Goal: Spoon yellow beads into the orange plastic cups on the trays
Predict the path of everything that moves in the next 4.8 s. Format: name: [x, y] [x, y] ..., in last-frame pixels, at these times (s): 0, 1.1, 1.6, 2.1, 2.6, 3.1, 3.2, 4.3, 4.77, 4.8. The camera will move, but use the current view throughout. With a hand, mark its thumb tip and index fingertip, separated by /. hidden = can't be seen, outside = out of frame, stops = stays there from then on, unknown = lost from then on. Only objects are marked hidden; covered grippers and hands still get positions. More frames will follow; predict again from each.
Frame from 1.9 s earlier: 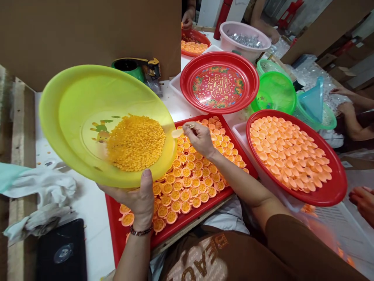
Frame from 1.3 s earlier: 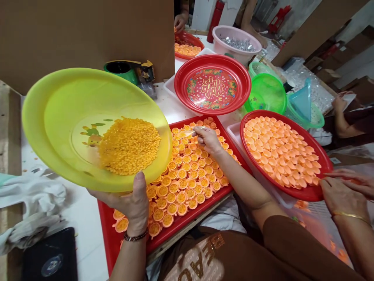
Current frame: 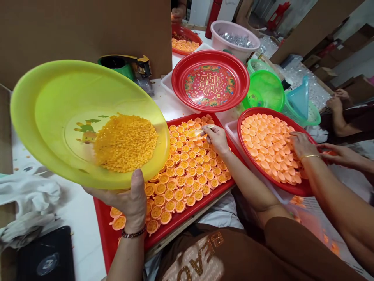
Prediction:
small white plastic spoon: [198, 133] [179, 140] [193, 142] [151, 153] [205, 137] [190, 137] [173, 144] [175, 138] [159, 144] [161, 143]
right hand: [201, 125]/[201, 130] [181, 132]/[184, 137] [195, 142]/[192, 143] [150, 143]/[157, 149] [209, 129]/[210, 135] [194, 134]/[192, 137] [176, 137]/[175, 142] [180, 133]/[178, 138] [162, 134]/[167, 139] [167, 132]/[171, 137]

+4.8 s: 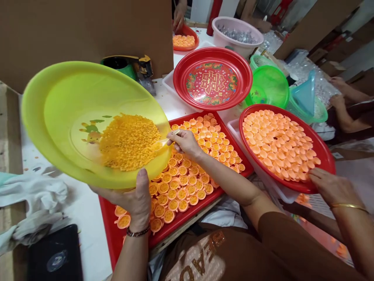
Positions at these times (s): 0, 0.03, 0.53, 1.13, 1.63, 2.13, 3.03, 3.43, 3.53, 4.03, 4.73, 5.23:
small white plastic spoon: [162, 144] [164, 142] [199, 120] [154, 149] [205, 123] [191, 124] [212, 125] [181, 133] [164, 142] [182, 136] [214, 129] [212, 125]
right hand: [165, 133]/[170, 138] [169, 131]/[173, 136] [203, 114]/[201, 118] [155, 141]/[159, 147] [207, 114]/[206, 121] [196, 120]/[192, 124] [215, 118]/[211, 124] [185, 128]/[182, 132] [166, 136]/[165, 141] [187, 127]/[189, 132] [218, 124]/[217, 129] [211, 125]/[211, 126]

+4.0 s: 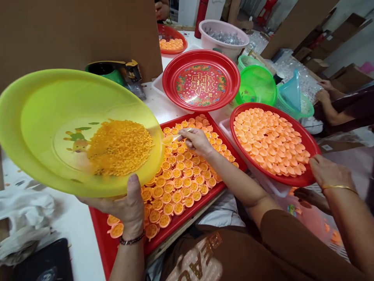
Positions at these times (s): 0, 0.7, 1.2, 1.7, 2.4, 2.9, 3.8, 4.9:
yellow-green plastic basin of beads: [81, 133] [88, 132] [88, 132] [89, 132] [90, 132] [90, 133] [91, 134] [83, 134]
small white plastic spoon: [174, 139] [207, 130] [204, 126] [145, 152] [212, 131] [174, 142] hidden [198, 126]
right hand: [178, 130]/[181, 134] [210, 125]/[209, 129] [203, 126]/[202, 127] [144, 144]/[150, 150] [222, 99]/[224, 95] [205, 100]/[208, 98] unknown

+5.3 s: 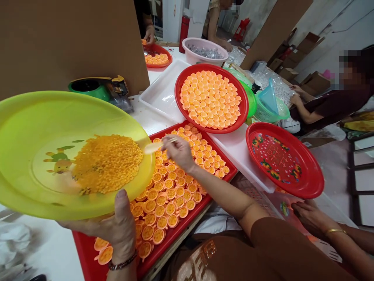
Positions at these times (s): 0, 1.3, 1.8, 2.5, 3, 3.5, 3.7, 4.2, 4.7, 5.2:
yellow-green plastic basin of beads: [68, 155] [69, 158] [70, 160] [69, 157] [61, 142] [131, 141] [137, 135] [150, 128] [142, 119] [157, 117]
small white plastic spoon: [157, 146] [138, 168] [138, 168] [135, 173] [143, 164] [178, 155] [190, 147] [187, 146] [212, 131] [194, 134]
round red tray of arranged orange cups: [211, 98] [215, 75] stops
left hand: [128, 194]/[57, 204] [130, 192]/[50, 206] [130, 192]/[54, 202] [127, 192]/[57, 203] [124, 192]/[54, 188] [156, 180]/[114, 169] [159, 176]/[117, 165] [165, 165]/[128, 154] [158, 154]/[127, 140] [169, 154]/[133, 137]
right hand: [163, 141]/[161, 140] [216, 93]/[215, 91] [217, 92]/[214, 92] [141, 161]/[140, 156] [156, 147]/[151, 148] [176, 159]/[173, 159] [181, 149]/[179, 153] [184, 139]/[184, 144] [207, 127]/[206, 130] [189, 134]/[187, 139]

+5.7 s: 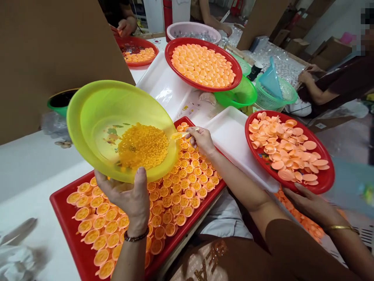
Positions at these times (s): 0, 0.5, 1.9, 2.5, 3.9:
yellow-green plastic basin of beads: [123, 131] [116, 130] [115, 131] [122, 132] [121, 133]
small white plastic spoon: [181, 135] [189, 129] [190, 122] [164, 147] [180, 131]
right hand: [186, 128]/[186, 131] [192, 124]/[191, 129] [191, 116]/[193, 121] [169, 137]/[170, 142] [188, 123]/[189, 128]

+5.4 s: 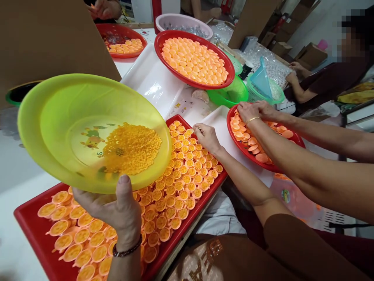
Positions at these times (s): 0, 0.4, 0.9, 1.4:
yellow-green plastic basin of beads: [95, 133] [98, 134] outside hidden
small white plastic spoon: [192, 131] [173, 140] [67, 164] [67, 164]
right hand: [193, 128]/[192, 131] [176, 131]/[175, 133] [174, 133]/[173, 127] [210, 155]/[208, 149]

